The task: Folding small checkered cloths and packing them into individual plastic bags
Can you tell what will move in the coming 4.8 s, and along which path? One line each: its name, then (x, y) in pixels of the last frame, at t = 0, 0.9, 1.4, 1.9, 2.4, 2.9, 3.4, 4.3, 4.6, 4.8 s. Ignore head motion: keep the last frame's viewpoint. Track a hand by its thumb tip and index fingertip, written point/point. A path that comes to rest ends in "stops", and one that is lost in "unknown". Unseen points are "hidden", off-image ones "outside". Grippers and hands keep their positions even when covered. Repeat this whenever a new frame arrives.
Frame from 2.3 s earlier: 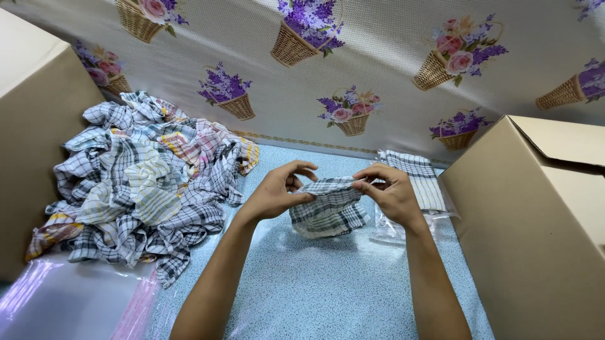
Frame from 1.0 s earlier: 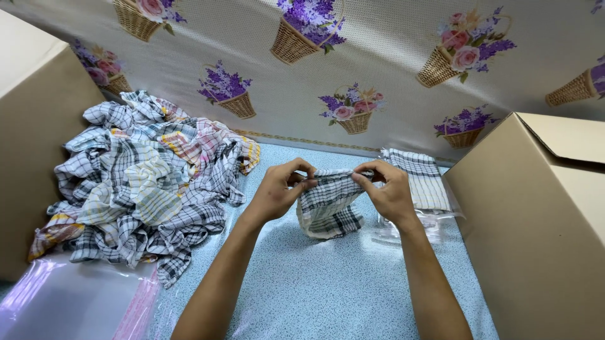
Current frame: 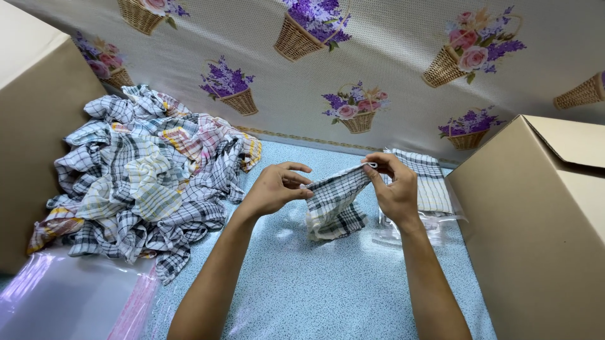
white cloth with dark checkered borders: (336, 203) (274, 179) (319, 177) (315, 190) (312, 194) (311, 192) (307, 163) (303, 200) stops
left hand: (310, 197)/(312, 185) (208, 131)/(196, 122) (258, 162)/(253, 145) (243, 169)/(246, 158) (243, 165)/(247, 163) (244, 165)/(244, 154) (239, 139)/(235, 130) (243, 210)/(246, 199) (295, 183)/(292, 167) (308, 192)/(285, 171)
right hand: (366, 165)/(367, 158) (325, 197)/(325, 173) (387, 159)/(384, 166) (383, 170)/(384, 172) (386, 172)/(384, 176) (381, 176)/(383, 169) (375, 164)/(377, 162) (360, 229)/(357, 224) (324, 188)/(329, 172) (307, 208)/(314, 187)

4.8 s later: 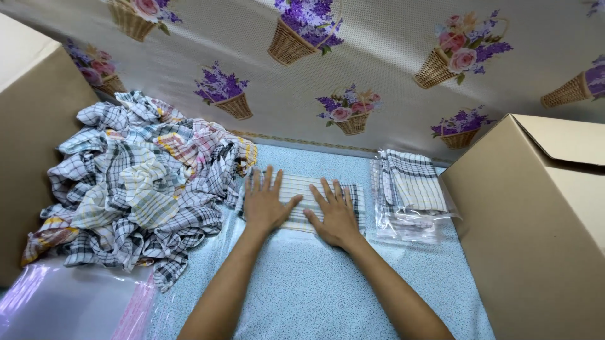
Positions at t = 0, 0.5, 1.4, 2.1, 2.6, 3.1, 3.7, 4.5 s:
white cloth with dark checkered borders: (302, 203) (302, 203) (299, 202) (300, 200) (296, 204) (294, 203) (293, 201) (288, 202)
left hand: (304, 194)/(281, 173) (295, 189)/(267, 168) (346, 229)/(357, 222) (352, 226)/(351, 221) (341, 231)/(338, 228) (323, 226)/(321, 226) (320, 225)/(318, 228) (316, 212)/(312, 212)
right hand: (303, 209)/(310, 188) (317, 200)/(331, 182) (358, 184)/(353, 181) (361, 180)/(361, 174) (350, 183)/(348, 178) (339, 192)/(336, 177) (338, 186)/(337, 183) (325, 188)/(328, 179)

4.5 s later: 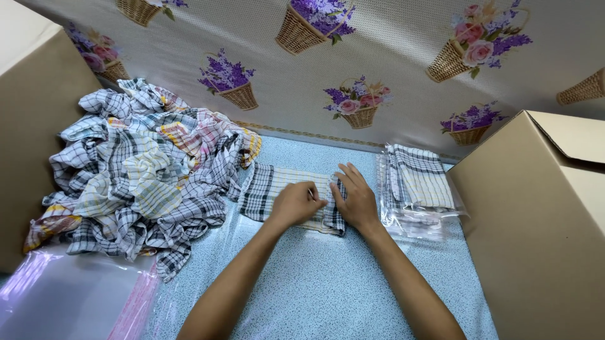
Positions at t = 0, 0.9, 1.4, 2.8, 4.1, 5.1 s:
white cloth with dark checkered borders: (293, 196) (304, 200) (329, 198) stops
left hand: (322, 208)/(317, 207) (300, 175)/(296, 154) (313, 207)/(317, 190) (317, 200)/(318, 182) (198, 243)/(188, 233) (280, 189)/(272, 156)
right hand: (331, 183)/(335, 174) (317, 187)/(327, 167) (348, 178)/(346, 171) (320, 194)/(331, 176) (239, 234)/(241, 207) (340, 205)/(355, 191)

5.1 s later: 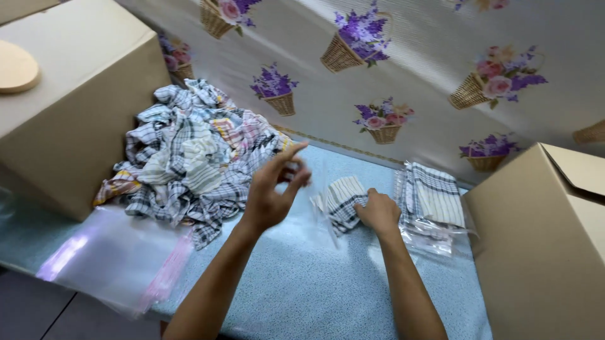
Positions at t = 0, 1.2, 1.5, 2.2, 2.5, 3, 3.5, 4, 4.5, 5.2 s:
white cloth with dark checkered borders: (342, 203) (354, 200) (343, 199) (349, 202) (348, 204) (351, 210) (350, 213) (346, 209) (354, 214) (352, 216)
clear plastic bag: (310, 200) (319, 165) (316, 162) (326, 173) (324, 168) (329, 173) (332, 174) (335, 171) (336, 174) (329, 173)
left hand: (307, 170)/(304, 142) (301, 160)/(297, 146) (305, 166)/(302, 152) (317, 182)/(324, 167) (328, 187)/(331, 176) (330, 188)/(331, 181) (335, 178)/(335, 175) (341, 181)/(340, 178) (339, 183)/(339, 178) (342, 201)/(339, 180)
right hand: (354, 207)/(369, 197) (361, 193)/(360, 175) (329, 207)/(336, 183) (346, 195)/(343, 179) (345, 200)/(343, 182) (347, 204)/(339, 186) (345, 205)/(339, 189) (341, 198)/(343, 188) (351, 186)/(348, 187) (348, 194)/(352, 192)

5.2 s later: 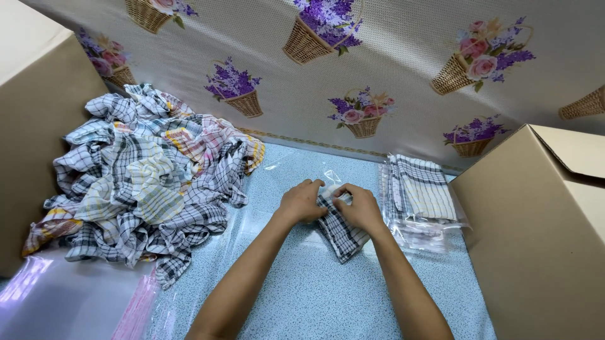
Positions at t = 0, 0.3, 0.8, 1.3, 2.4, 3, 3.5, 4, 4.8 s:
white cloth with dark checkered borders: (340, 225) (338, 224) (339, 220) (337, 222) (338, 222) (341, 229) (352, 203) (330, 179) (362, 186)
clear plastic bag: (310, 179) (314, 181) (318, 172) (319, 172) (318, 174) (338, 216) (352, 207) (332, 185) (362, 186)
left hand: (327, 211)/(322, 186) (313, 203)/(315, 196) (310, 192)/(317, 188) (312, 195)/(319, 182) (311, 190)/(318, 193) (326, 210)/(332, 204) (320, 207)/(347, 180) (321, 182)/(323, 170) (360, 193)/(360, 169)
right hand: (333, 202)/(338, 198) (338, 197)/(346, 180) (342, 197)/(350, 189) (340, 194)/(349, 191) (341, 190)/(348, 188) (343, 202)/(340, 193) (359, 178)/(359, 172) (358, 198)/(360, 154) (384, 162)/(385, 161)

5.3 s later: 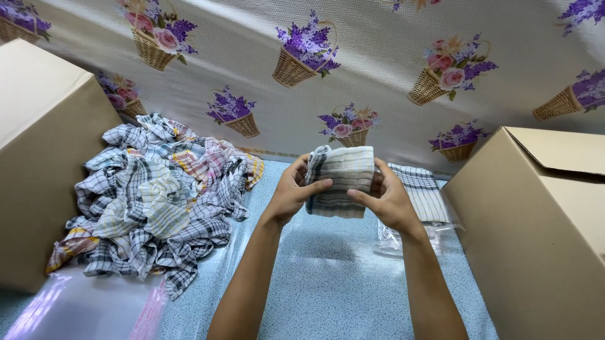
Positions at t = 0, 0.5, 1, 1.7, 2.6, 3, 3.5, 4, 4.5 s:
white cloth with dark checkered borders: (339, 181) (331, 188) (326, 206) (326, 202) (348, 195) (421, 197) (431, 176) (417, 195) (414, 186)
clear plastic bag: (339, 181) (331, 186) (325, 203) (327, 199) (349, 189) (425, 196) (434, 176) (418, 199) (415, 195)
left hand: (332, 183)/(326, 158) (326, 179)/(318, 143) (330, 186)/(324, 154) (323, 176)/(316, 154) (321, 165)/(307, 149) (315, 194)/(308, 184) (311, 195)/(308, 185) (317, 195)/(315, 186) (407, 213)/(399, 203)
right hand: (348, 195)/(360, 157) (350, 188)/(363, 150) (351, 183)/(354, 182) (353, 181)/(357, 170) (371, 180)/(373, 162) (436, 190)/(466, 176) (462, 183)/(475, 173) (440, 202)/(452, 189) (446, 206)/(450, 190)

